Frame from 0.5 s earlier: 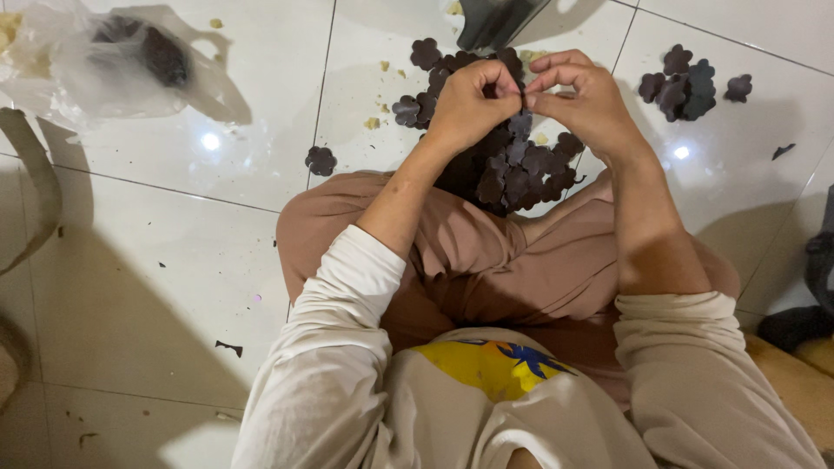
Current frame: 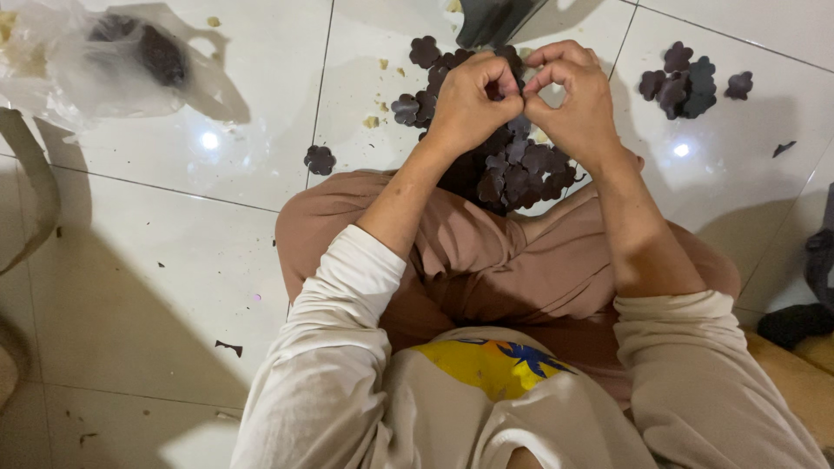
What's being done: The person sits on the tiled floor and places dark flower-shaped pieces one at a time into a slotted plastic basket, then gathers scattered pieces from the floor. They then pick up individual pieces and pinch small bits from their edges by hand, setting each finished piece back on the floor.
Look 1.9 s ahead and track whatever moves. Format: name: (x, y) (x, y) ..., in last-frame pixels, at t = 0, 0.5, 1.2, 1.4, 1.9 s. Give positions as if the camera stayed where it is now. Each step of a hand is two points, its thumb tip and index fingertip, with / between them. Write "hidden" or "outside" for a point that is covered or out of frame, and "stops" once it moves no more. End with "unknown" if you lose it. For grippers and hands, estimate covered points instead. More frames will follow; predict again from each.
dark flower-shaped piece: (521, 86) (533, 75) (530, 64) (531, 61) (542, 76)
left hand: (514, 98)/(501, 97) (526, 87)/(525, 83) (522, 77)/(524, 69) (520, 72)/(519, 66) (512, 69)/(513, 70)
right hand: (531, 96)/(534, 94) (535, 91)/(536, 93) (530, 81)/(540, 73) (536, 74)/(543, 71) (559, 75)/(569, 69)

